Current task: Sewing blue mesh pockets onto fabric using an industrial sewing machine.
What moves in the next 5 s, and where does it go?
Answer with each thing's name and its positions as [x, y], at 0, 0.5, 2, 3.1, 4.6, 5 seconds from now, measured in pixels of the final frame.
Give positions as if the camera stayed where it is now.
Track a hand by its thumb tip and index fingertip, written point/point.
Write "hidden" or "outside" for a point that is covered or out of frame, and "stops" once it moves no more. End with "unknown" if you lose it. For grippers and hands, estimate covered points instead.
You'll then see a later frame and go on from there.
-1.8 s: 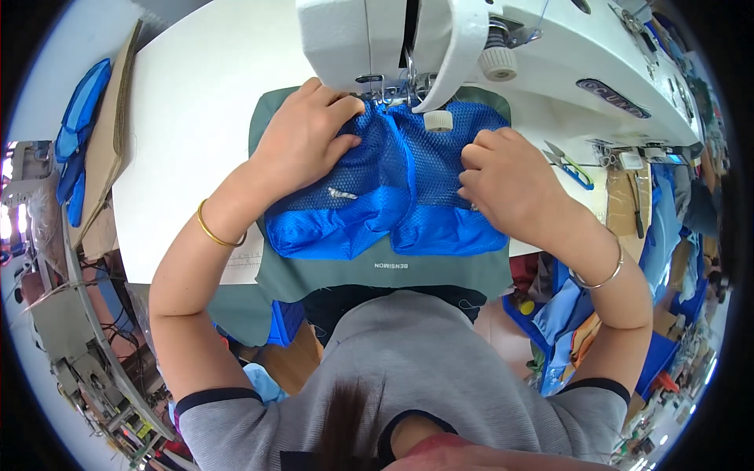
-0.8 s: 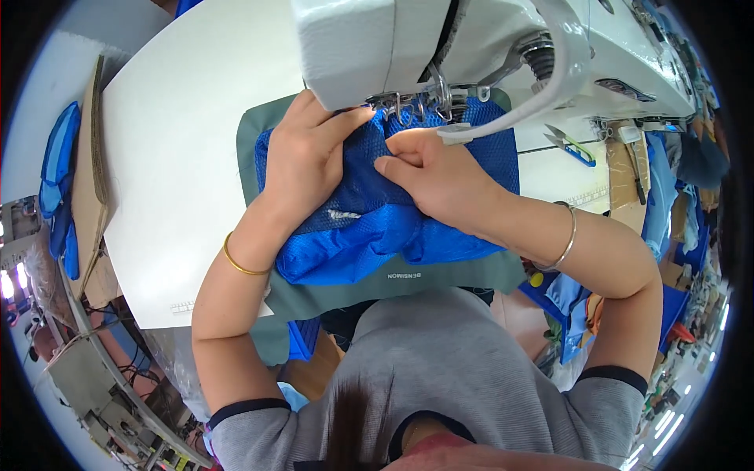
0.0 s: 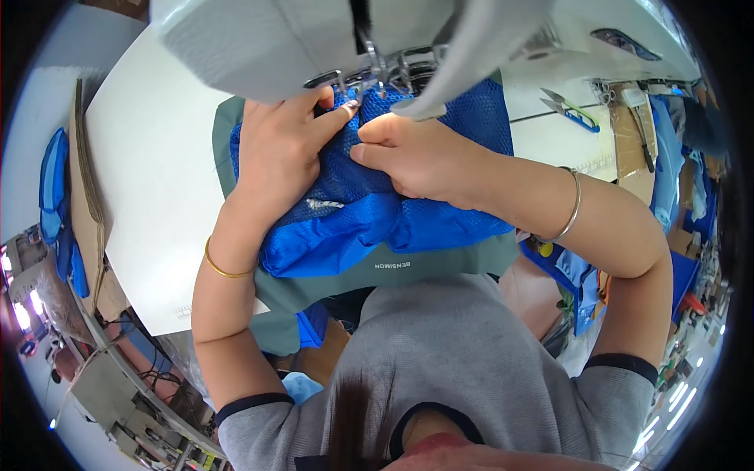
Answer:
blue and green thread snips: [570, 111] [570, 111] [496, 118] [399, 110] [571, 131] [571, 131]
left hand: [322, 133]/[348, 111] [306, 133]/[335, 112] [300, 126]/[324, 113] [310, 114]/[330, 106] [325, 128]/[345, 90] [323, 129]/[352, 108]
right hand: [349, 154]/[367, 173] [391, 163]/[386, 149] [517, 137]/[513, 115] [397, 136]/[401, 129] [347, 143]/[370, 157] [354, 155]/[385, 166]

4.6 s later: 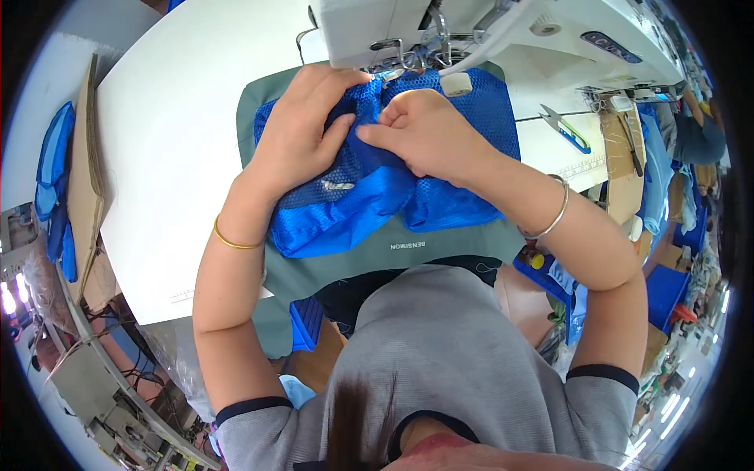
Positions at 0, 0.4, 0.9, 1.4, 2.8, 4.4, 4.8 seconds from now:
gray-green fabric panel with blue mesh pockets: [379, 177] [378, 176] [384, 177] [390, 173] [384, 163] [383, 142] [390, 153]
left hand: [344, 116]/[368, 81] [343, 116]/[372, 99] [371, 156]/[375, 109] [374, 158]/[372, 108] [372, 176]/[373, 107] [375, 162]/[366, 99] [373, 169]/[376, 124]
right hand: [363, 132]/[382, 147] [369, 144]/[398, 154] [402, 167]/[405, 149] [395, 246]/[392, 227] [397, 171]/[392, 125] [405, 155]/[389, 104] [412, 220]/[409, 178]

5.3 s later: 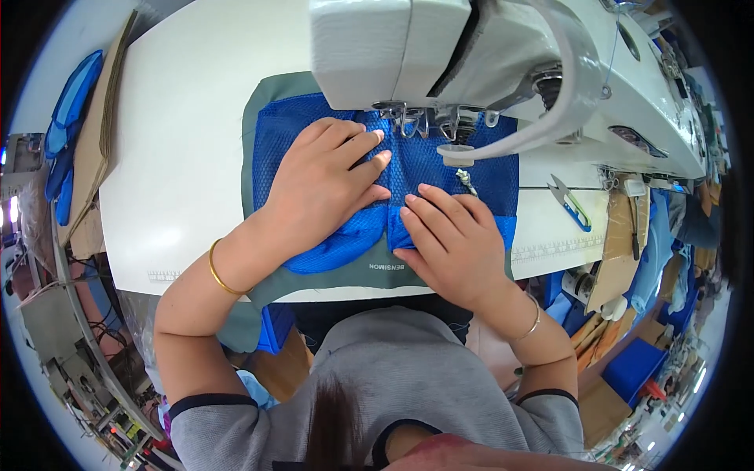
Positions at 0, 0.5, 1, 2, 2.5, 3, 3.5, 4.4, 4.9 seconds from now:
gray-green fabric panel with blue mesh pockets: [389, 183] [396, 173] [390, 170] [387, 164] [392, 164] [396, 172] [393, 170] [392, 161] [393, 135]
left hand: [378, 195]/[382, 158] [368, 218]/[376, 181] [355, 227]/[373, 213] [360, 231]/[363, 212] [357, 223]/[383, 180] [361, 224]/[382, 184] [360, 218]/[383, 188] [364, 213]/[379, 189] [365, 180]/[374, 159]
right hand: [404, 251]/[409, 212] [411, 226]/[412, 189] [408, 225]/[411, 188] [380, 187]/[377, 221] [380, 192]/[381, 225] [381, 248]/[388, 264] [417, 225]/[412, 196] [417, 223]/[410, 187] [414, 187]/[402, 155]

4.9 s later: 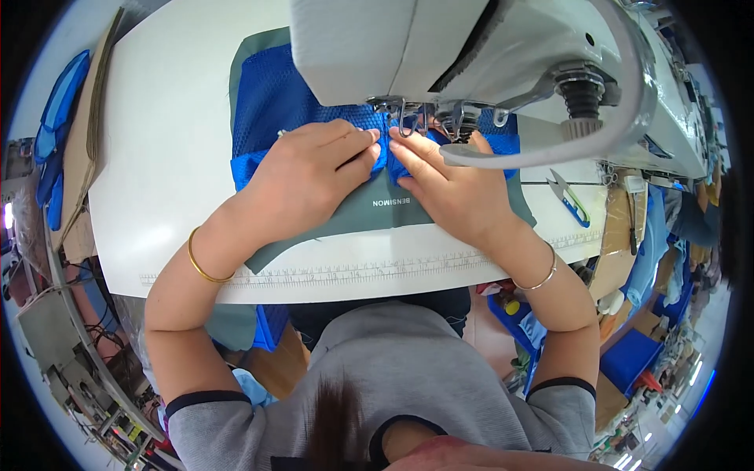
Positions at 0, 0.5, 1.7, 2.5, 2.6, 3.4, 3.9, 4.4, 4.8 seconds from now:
gray-green fabric panel with blue mesh pockets: [386, 130] [384, 125] [376, 133] [361, 150] [363, 139] [345, 114] [374, 128] [365, 156] [370, 170]
left hand: [358, 177]/[367, 155] [362, 155]/[365, 136] [337, 159]/[362, 139] [237, 175]/[221, 155] [234, 181]/[218, 159] [244, 196]/[245, 188] [318, 183]/[349, 159] [327, 168]/[347, 150] [328, 166]/[342, 154]
right hand: [409, 183]/[396, 150] [403, 162]/[397, 137] [402, 154]/[402, 130] [400, 187]/[389, 177] [395, 191]/[385, 176] [328, 182]/[327, 177] [410, 177]/[400, 162] [401, 176]/[393, 161] [397, 178]/[391, 164]

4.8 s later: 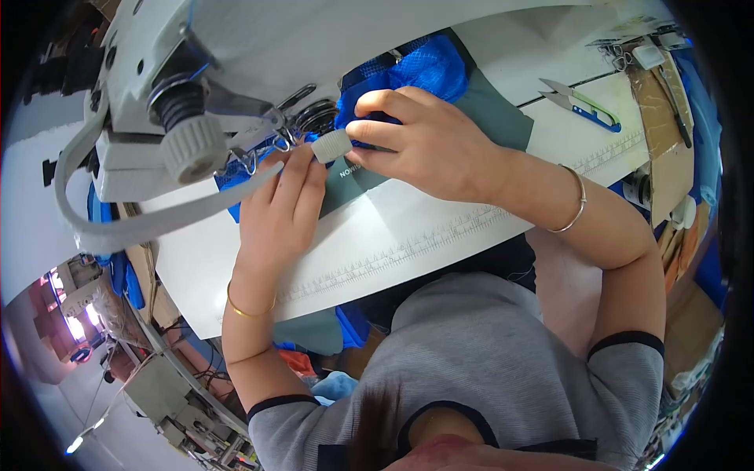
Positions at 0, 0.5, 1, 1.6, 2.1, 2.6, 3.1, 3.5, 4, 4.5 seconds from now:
gray-green fabric panel with blue mesh pockets: [344, 168] [338, 172] [339, 171] [332, 151] [339, 139] [327, 146] [326, 143] [329, 132] [268, 162] [312, 123]
left hand: [308, 181]/[311, 166] [301, 181]/[306, 157] [309, 170]/[313, 147] [319, 161]/[318, 146] [321, 171]/[319, 156] [300, 171]/[307, 150] [321, 167]/[320, 146] [322, 168]/[331, 147] [331, 170]/[331, 158] [336, 171]/[330, 156]
right hand: [374, 163]/[361, 154] [375, 162]/[362, 155] [375, 165]/[362, 157] [370, 166]/[356, 146] [367, 165]/[352, 146] [359, 152]/[347, 137] [353, 149]/[350, 138] [368, 159]/[352, 150] [373, 167]/[356, 147] [381, 156]/[354, 134]

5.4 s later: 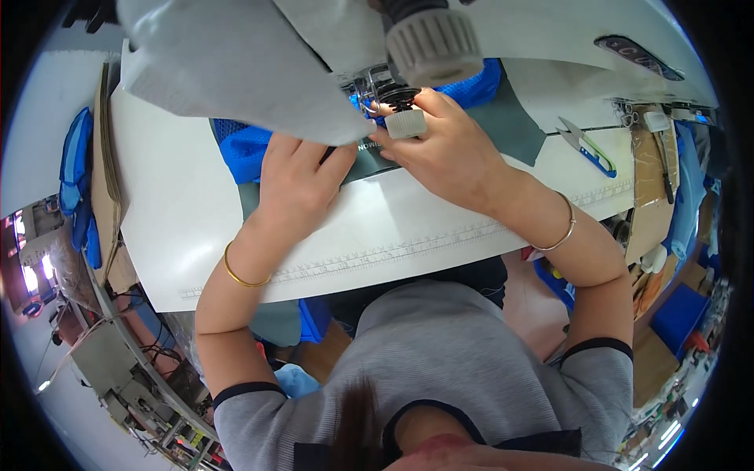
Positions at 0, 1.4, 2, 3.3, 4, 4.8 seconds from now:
gray-green fabric panel with blue mesh pockets: [359, 147] [253, 123] [254, 137] [253, 133] [260, 117] [339, 114]
left hand: [338, 155]/[352, 137] [345, 137]/[351, 124] [336, 139]/[353, 119] [340, 133]/[346, 121] [343, 135]/[351, 118] [325, 124]/[328, 114]
right hand: [395, 152]/[380, 137] [401, 142]/[394, 134] [387, 156]/[384, 135] [389, 164]/[386, 143] [390, 155]/[382, 131] [399, 141]/[401, 118]

